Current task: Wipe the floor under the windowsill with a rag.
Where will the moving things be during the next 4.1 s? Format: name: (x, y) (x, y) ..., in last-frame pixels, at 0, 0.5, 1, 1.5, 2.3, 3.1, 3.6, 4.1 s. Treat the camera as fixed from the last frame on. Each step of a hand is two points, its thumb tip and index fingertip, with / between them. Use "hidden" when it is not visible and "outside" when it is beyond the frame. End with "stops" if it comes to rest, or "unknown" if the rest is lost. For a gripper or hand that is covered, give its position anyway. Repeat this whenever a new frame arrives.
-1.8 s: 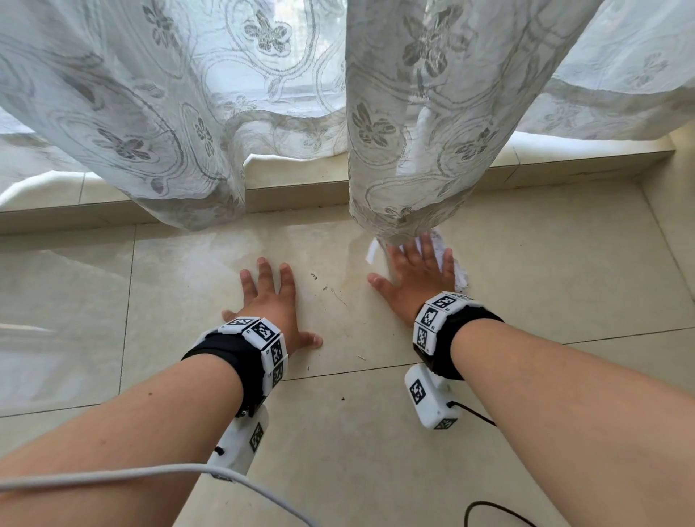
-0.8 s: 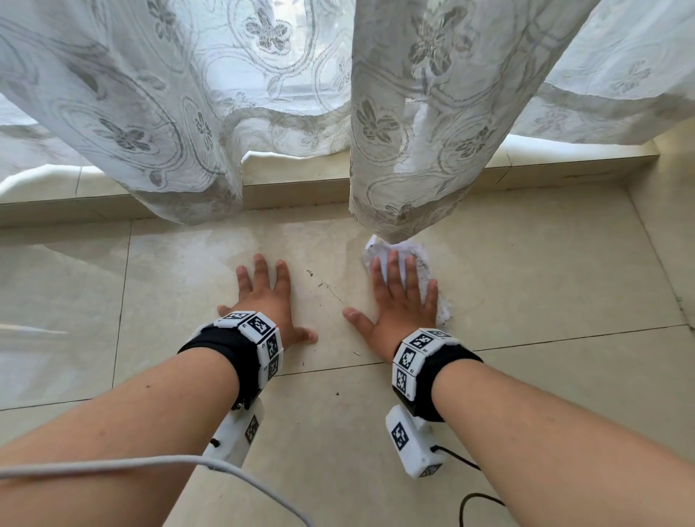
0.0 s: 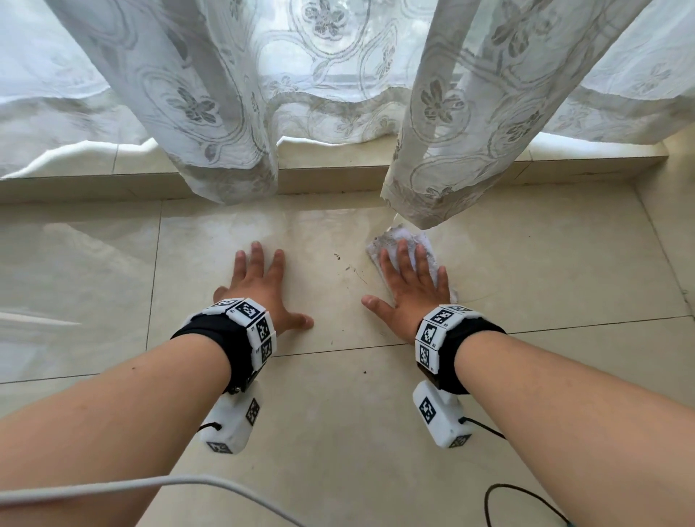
dirty white rag: (408, 264) (402, 263) (348, 292) (447, 263) (484, 244) (399, 252) (374, 285) (374, 308)
left hand: (310, 321)/(274, 246) (307, 322)/(275, 246) (303, 326)/(274, 250) (310, 324)/(282, 246) (339, 337)/(308, 253) (349, 356)/(320, 267) (345, 353)/(314, 269) (328, 349)/(299, 264)
right hand: (364, 297)/(384, 249) (354, 293)/(378, 247) (308, 338)/(321, 282) (401, 276)/(430, 242) (428, 256)/(466, 219) (355, 296)/(370, 241) (336, 335)/(340, 275) (340, 360)/(336, 300)

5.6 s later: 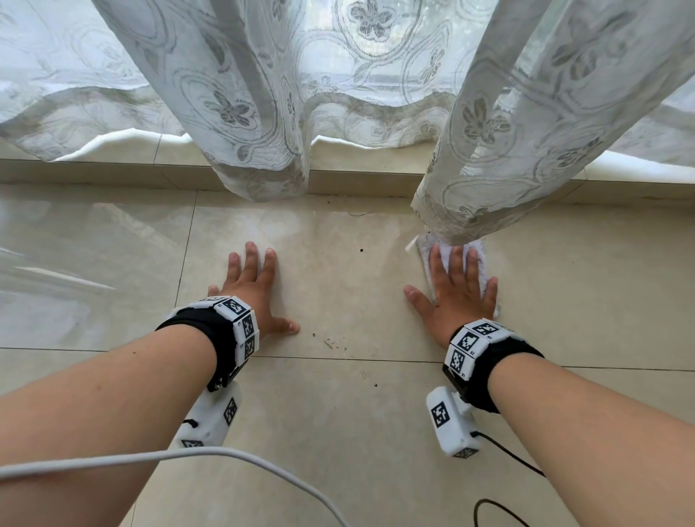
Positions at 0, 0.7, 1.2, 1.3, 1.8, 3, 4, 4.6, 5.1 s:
dirty white rag: (455, 269) (403, 267) (348, 312) (342, 313) (372, 300) (491, 293) (389, 307) (517, 306) (492, 298)
left hand: (298, 330)/(268, 249) (313, 329)/(285, 246) (306, 331)/(276, 248) (302, 330)/(273, 248) (288, 332)/(255, 250) (280, 325)/(248, 246) (298, 319)/(270, 238) (288, 322)/(257, 243) (266, 322)/(236, 244)
right hand: (405, 286)/(436, 246) (349, 309)/(379, 250) (303, 369)/(312, 301) (298, 370)/(308, 304) (331, 339)/(350, 283) (417, 298)/(471, 269) (342, 338)/(373, 284) (450, 292)/(507, 282) (418, 290)/(479, 275)

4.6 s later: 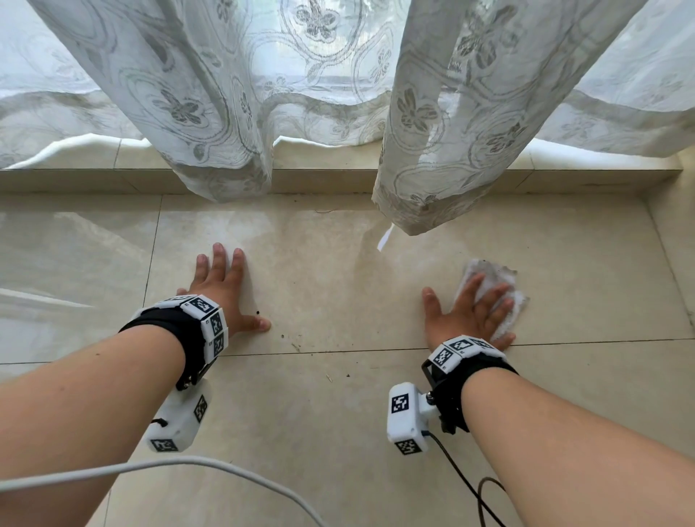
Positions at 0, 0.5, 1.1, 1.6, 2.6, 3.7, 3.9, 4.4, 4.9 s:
dirty white rag: (490, 297) (466, 291) (350, 291) (428, 288) (338, 249) (272, 254) (280, 250) (308, 225) (298, 217)
left hand: (269, 327)/(234, 249) (246, 328)/(212, 251) (225, 337)/(190, 259) (202, 352)/(161, 274) (199, 335)/(148, 269) (193, 322)/(142, 263) (198, 318)/(151, 259) (195, 332)/(131, 264) (216, 333)/(158, 259)
right hand: (426, 288)/(480, 274) (395, 287)/(453, 270) (290, 319)/(332, 271) (371, 288)/(420, 265) (274, 264)/(322, 231) (234, 282)/(254, 238) (237, 285)/(263, 236) (257, 255)/(290, 209) (254, 250)/(281, 202)

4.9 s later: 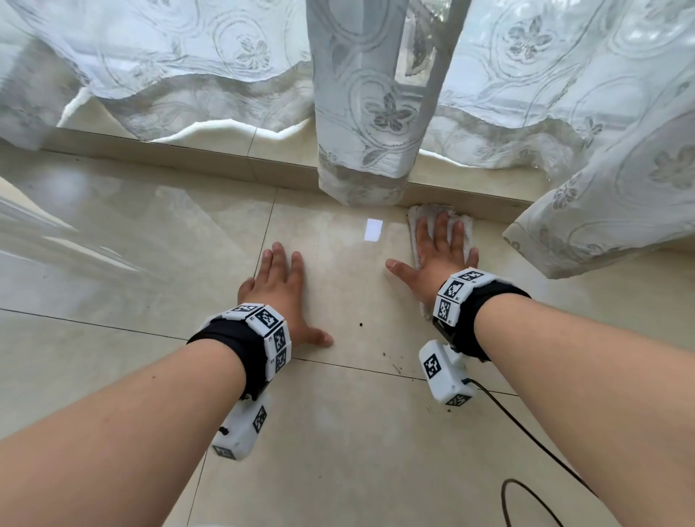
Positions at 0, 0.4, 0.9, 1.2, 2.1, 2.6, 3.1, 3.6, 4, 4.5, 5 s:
dirty white rag: (440, 240) (424, 238) (383, 262) (402, 256) (433, 249) (385, 282) (474, 278) (475, 305) (387, 320) (383, 313) (446, 282)
left hand: (332, 338)/(293, 247) (351, 337)/(314, 244) (355, 348)/(319, 253) (358, 347)/(321, 251) (363, 360)/(323, 260) (362, 365)/(325, 264) (359, 364)/(323, 262) (351, 372)/(315, 270) (337, 364)/(297, 266) (318, 358)/(274, 264) (292, 347)/(245, 261)
right hand: (386, 263)/(421, 219) (374, 266)/(403, 215) (346, 308)/(357, 250) (367, 294)/(379, 240) (384, 275)/(407, 225) (348, 329)/(356, 270) (430, 303)/(458, 256) (417, 329)/(454, 278) (337, 368)/(360, 300) (340, 349)/(357, 292) (390, 299)/(428, 261)

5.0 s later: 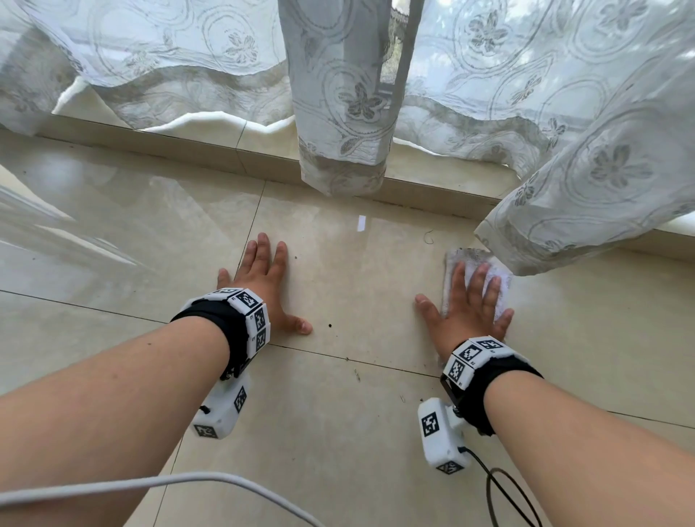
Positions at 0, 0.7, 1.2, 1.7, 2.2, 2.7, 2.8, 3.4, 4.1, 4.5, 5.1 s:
dirty white rag: (476, 286) (349, 299) (326, 313) (411, 258) (437, 230) (399, 217) (396, 219) (385, 259) (388, 313) (460, 255) (404, 275)
left hand: (314, 330)/(277, 240) (300, 311)/(268, 234) (283, 333)/(241, 243) (316, 347)/(272, 250) (346, 356)/(304, 251) (356, 365)/(318, 258) (360, 367)/(322, 260) (370, 361)/(337, 255) (352, 355)/(324, 250) (343, 348)/(311, 245) (317, 349)/(281, 248)
right hand: (417, 296)/(459, 263) (301, 346)/(324, 283) (286, 366)/(299, 302) (365, 287)/(392, 238) (389, 257)/(415, 208) (360, 251)/(375, 198) (357, 255)/(369, 202) (352, 304)/(355, 245) (358, 359)/(357, 298) (418, 281)/(438, 231) (355, 320)/(375, 258)

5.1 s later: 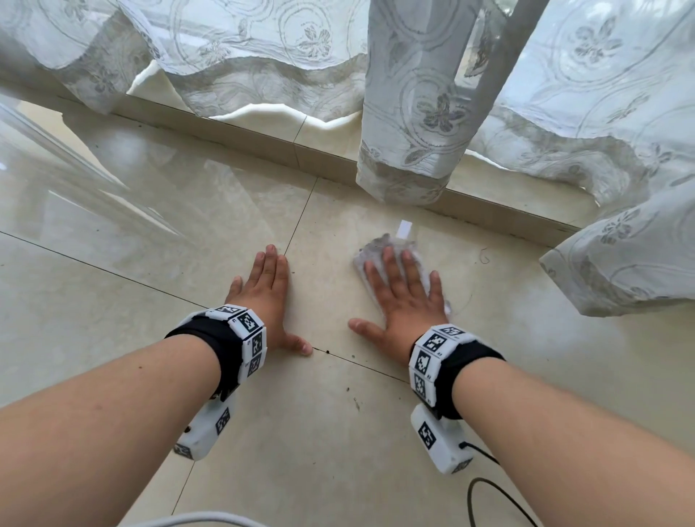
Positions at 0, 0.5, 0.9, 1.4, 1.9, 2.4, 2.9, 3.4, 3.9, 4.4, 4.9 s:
dirty white rag: (395, 274) (386, 293) (429, 267) (423, 241) (342, 265) (320, 302) (337, 271) (356, 248) (344, 266) (331, 305) (320, 318)
left hand: (313, 349)/(276, 252) (300, 348)/(260, 254) (288, 350)/(245, 259) (277, 350)/(231, 263) (289, 361)/(240, 273) (302, 377)/(249, 286) (317, 392)/(260, 297) (344, 408)/(289, 307) (349, 403)/(298, 301) (337, 393)/(276, 304) (308, 386)/(249, 300)
right hand: (349, 319)/(367, 258) (342, 331)/(361, 275) (385, 299)/(409, 247) (374, 268)/(401, 223) (308, 308)/(316, 253) (294, 354)/(290, 294) (309, 318)/(307, 261) (323, 292)/(326, 235) (317, 313)/(311, 255) (306, 359)/(298, 298) (296, 372)/(285, 310)

